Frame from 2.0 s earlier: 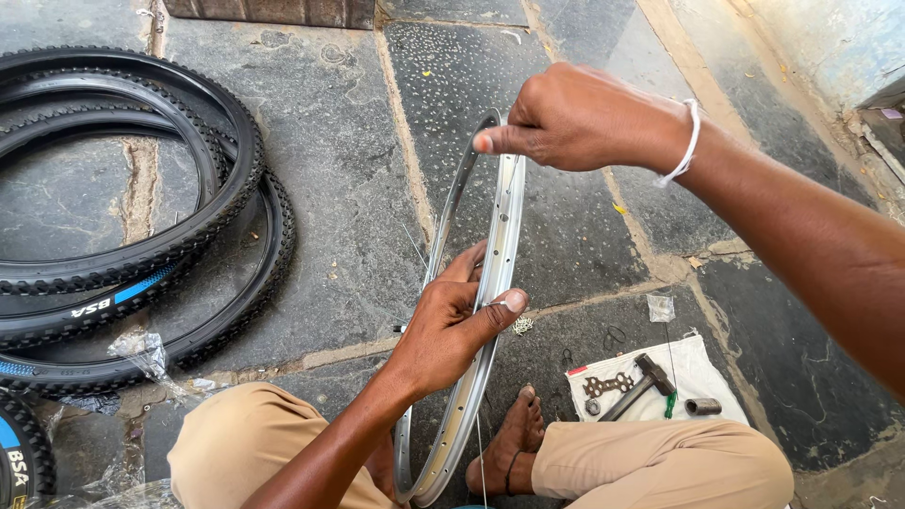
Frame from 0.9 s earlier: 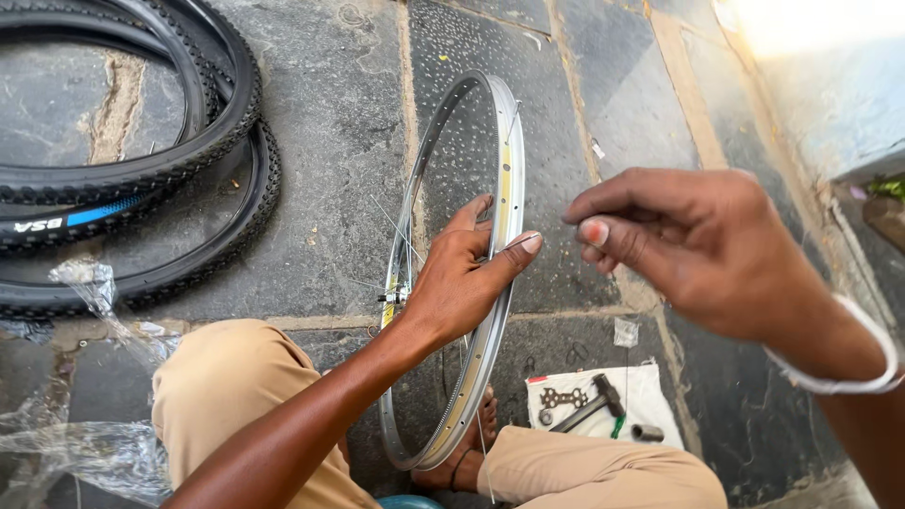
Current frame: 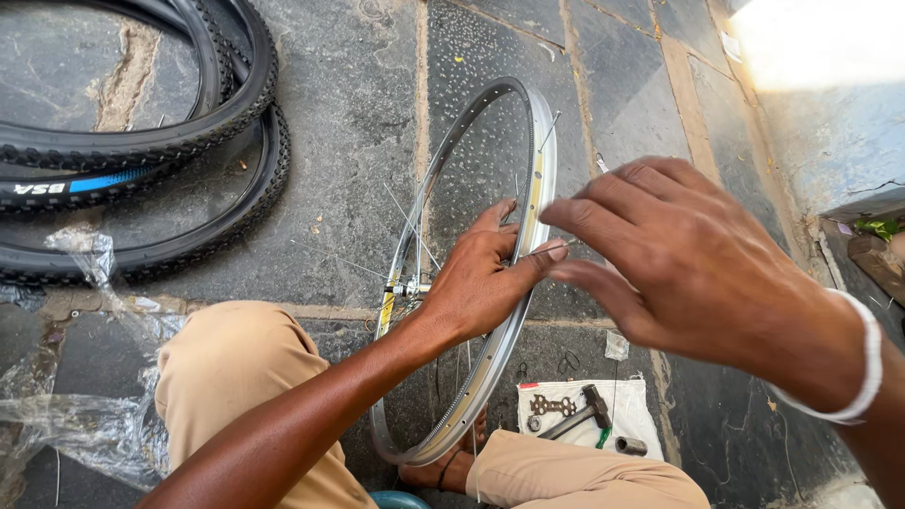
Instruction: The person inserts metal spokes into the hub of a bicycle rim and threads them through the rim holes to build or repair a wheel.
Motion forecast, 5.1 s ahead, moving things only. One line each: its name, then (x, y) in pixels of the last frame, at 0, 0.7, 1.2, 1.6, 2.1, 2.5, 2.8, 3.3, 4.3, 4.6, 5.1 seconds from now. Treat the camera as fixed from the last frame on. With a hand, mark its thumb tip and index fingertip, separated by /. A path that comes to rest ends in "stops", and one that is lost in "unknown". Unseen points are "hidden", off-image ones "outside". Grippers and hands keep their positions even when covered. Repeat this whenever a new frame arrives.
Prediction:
silver bicycle rim with hub and spokes: (464, 271) (466, 269) (464, 270) (464, 267) (465, 267) (472, 266) (476, 252) (485, 237) (464, 225) stops
left hand: (556, 258)/(543, 269) (566, 257)/(547, 275) (561, 258)/(543, 276) (561, 259)/(542, 280) (561, 256)/(546, 272) (555, 256)/(537, 271) (536, 233)/(515, 242) (481, 316)/(446, 267) (460, 278)/(431, 238) stops
right hand: (553, 255)/(575, 228) (589, 260)/(598, 243) (561, 265)/(592, 242) (562, 247)/(583, 236) (582, 251)/(592, 219) (583, 211)/(605, 237) (458, 313)/(470, 286) (428, 285)/(415, 265) (361, 276)/(370, 281) (365, 265)/(371, 269) (371, 280)/(380, 282)

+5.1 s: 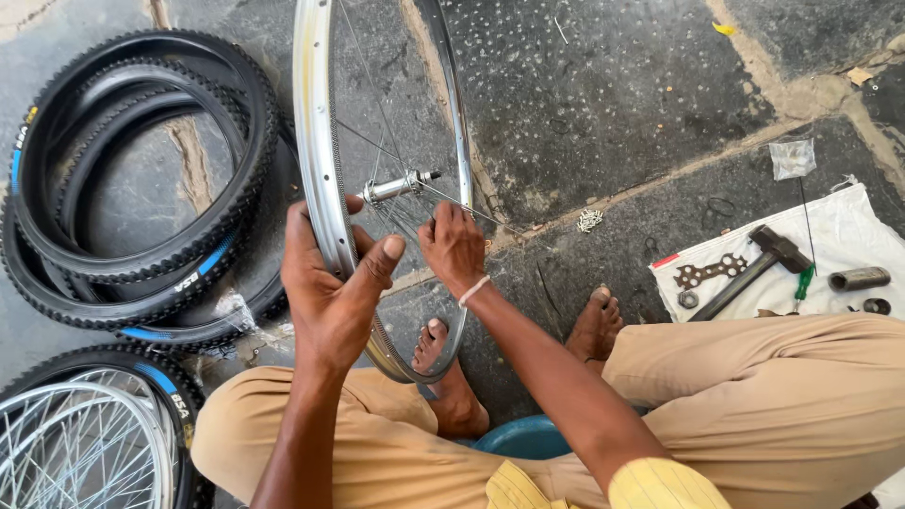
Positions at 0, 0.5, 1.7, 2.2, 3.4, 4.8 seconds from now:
silver bicycle rim with hub and spokes: (382, 177) (383, 176) (381, 199) (376, 191) (392, 195) (382, 146)
left hand: (400, 243)/(355, 211) (412, 272)/(380, 215) (419, 268)/(386, 232) (419, 270)/(386, 227) (417, 263)/(395, 219) (426, 174)/(403, 166)
right hand: (429, 222)/(439, 219) (391, 210)/(379, 197) (519, 251)/(521, 254) (394, 222)/(389, 198) (409, 221)/(393, 219) (586, 221)/(598, 222)

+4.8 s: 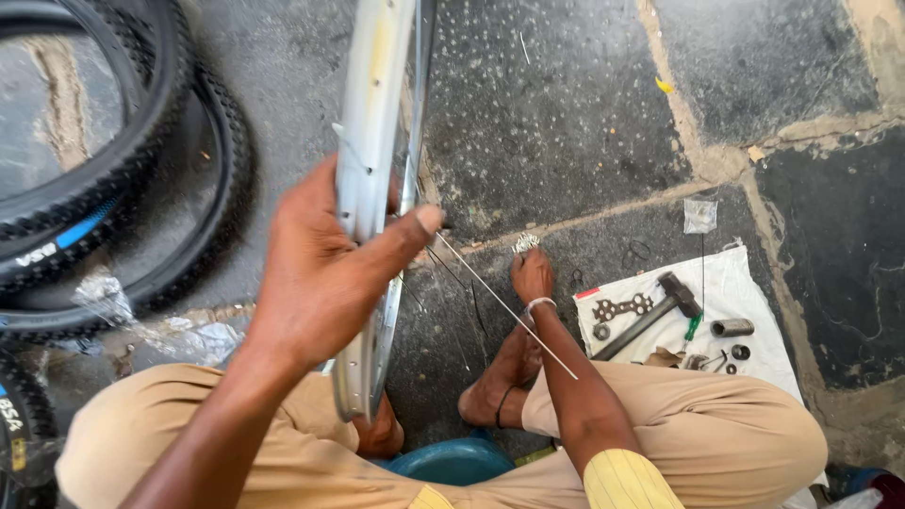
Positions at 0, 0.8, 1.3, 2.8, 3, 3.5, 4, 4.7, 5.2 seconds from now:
silver bicycle rim with hub and spokes: (379, 177) (413, 222) (415, 230) (426, 223) (431, 221) (431, 222) (430, 222) (428, 221) (422, 219)
small metal spoke nipple: hidden (411, 175) (436, 177) (440, 178) hidden hidden hidden hidden hidden
left hand: (429, 217)/(397, 201) (488, 235)/(466, 173) (500, 239)/(475, 198) (507, 238)/(489, 195) (514, 245)/(498, 208) (516, 241)/(492, 206) (514, 240)/(496, 214) (511, 240)/(490, 203) (495, 234)/(478, 191)
right hand: (517, 253)/(527, 255) (425, 169)/(378, 148) (454, 174)/(408, 163) (405, 205)/(451, 145) (444, 169)/(527, 149) (417, 184)/(506, 153) (414, 185)/(500, 160) (451, 161)/(558, 165) (427, 151)/(507, 134)

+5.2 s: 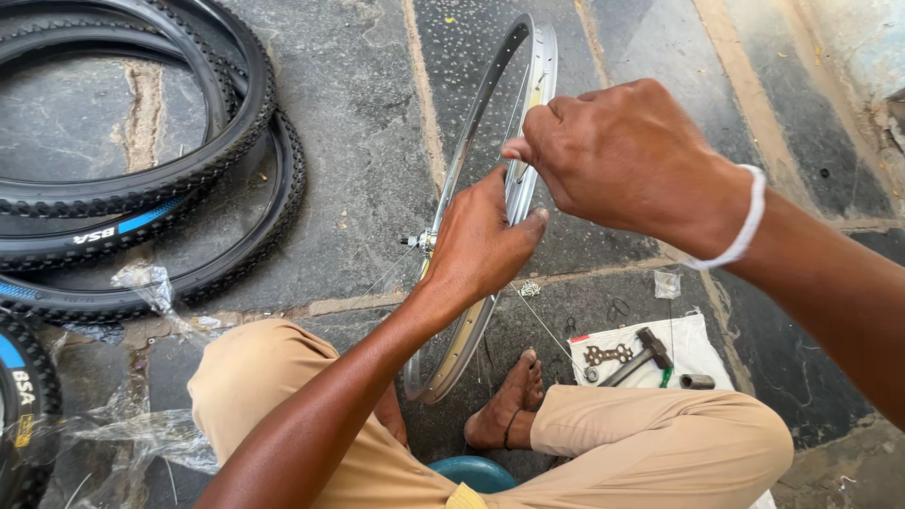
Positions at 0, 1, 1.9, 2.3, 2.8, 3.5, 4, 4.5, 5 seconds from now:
silver bicycle rim with hub and spokes: (479, 212) (439, 210) (456, 202) (462, 215) (457, 222) (452, 232) (421, 254) (416, 188) (420, 171)
small metal spoke nipple: hidden hidden hidden (513, 175) (496, 193) hidden hidden hidden hidden
left hand: (535, 222)/(519, 199) (475, 245)/(454, 184) (493, 248)/(469, 190) (507, 258)/(486, 191) (504, 263)/(487, 185) (495, 244)/(468, 163) (468, 226)/(453, 220) (439, 220)/(423, 163) (447, 218)/(426, 145)
right hand: (518, 151)/(562, 151) (531, 275)/(534, 278) (581, 183)/(578, 179) (525, 178)/(502, 166) (536, 190)/(507, 180) (575, 232)/(577, 220) (468, 405)/(464, 395) (498, 305)/(507, 294) (501, 299)/(506, 298)

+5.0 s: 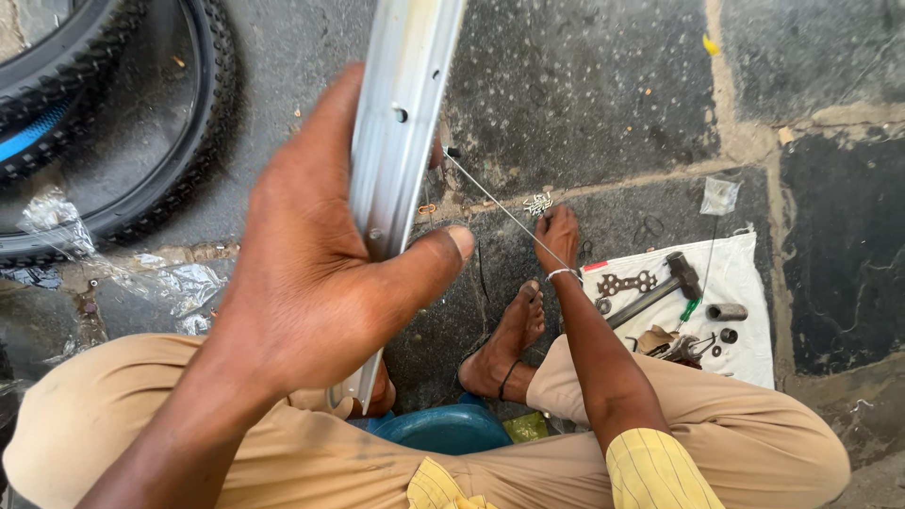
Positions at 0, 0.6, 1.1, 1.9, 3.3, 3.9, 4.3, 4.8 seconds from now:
silver bicycle rim with hub and spokes: (399, 141) (451, 190) (451, 184) (471, 186) (415, 85) (424, 92) (431, 100) (430, 91)
small metal spoke nipple: hidden (499, 210) (598, 133) hidden hidden hidden hidden hidden
left hand: (449, 242)/(415, 76) (522, 286)/(495, 140) (528, 282)/(530, 151) (547, 276)/(547, 120) (434, 205)/(353, 108) (435, 201)/(363, 107) (461, 204)/(389, 107) (457, 205)/(385, 105)
right hand: (546, 221)/(552, 221) (595, 194)/(540, 179) (596, 207)/(698, 146) (597, 189)/(707, 162) (375, 124)/(393, 128) (410, 154)/(417, 148) (364, 165)/(391, 137) (392, 135)/(404, 140)

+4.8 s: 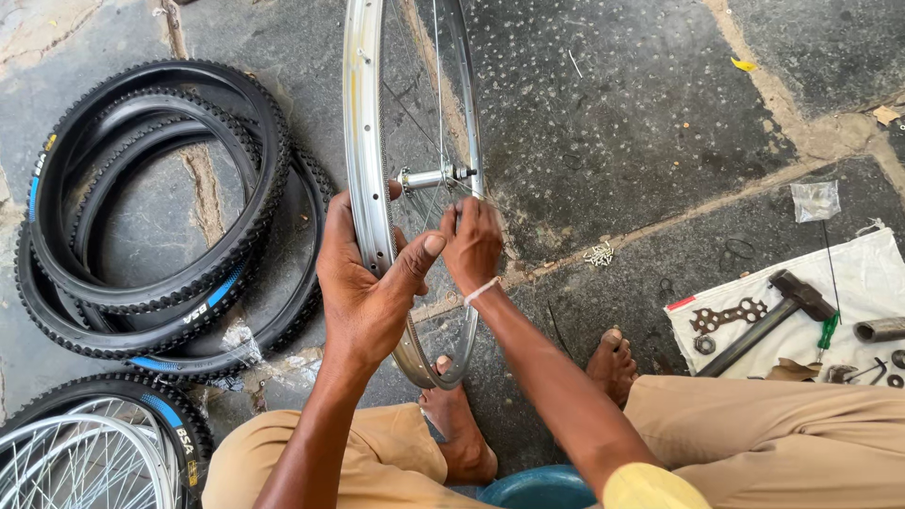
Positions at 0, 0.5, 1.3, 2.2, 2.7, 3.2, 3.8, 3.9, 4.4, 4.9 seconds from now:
silver bicycle rim with hub and spokes: (413, 177) (406, 178) (411, 210) (400, 198) (414, 225) (410, 237) (407, 239) (413, 240) (412, 241) (419, 238)
small metal spoke nipple: hidden hidden hidden hidden (484, 168) (399, 258) (410, 246) (406, 266) (470, 216) hidden
left hand: (443, 239)/(395, 192) (449, 263)/(408, 189) (447, 265)/(423, 209) (453, 270)/(419, 211) (478, 278)/(451, 221) (486, 288)/(459, 217) (482, 290)/(457, 207) (487, 289)/(462, 211) (489, 289)/(459, 210) (494, 285)/(464, 200)
right hand: (448, 207)/(459, 209) (425, 203)/(421, 195) (528, 179)/(527, 173) (596, 250)/(610, 245) (502, 175)/(495, 160) (421, 249)/(388, 247) (414, 269)/(417, 225) (395, 272)/(369, 219) (468, 229)/(518, 200) (439, 249)/(440, 219)

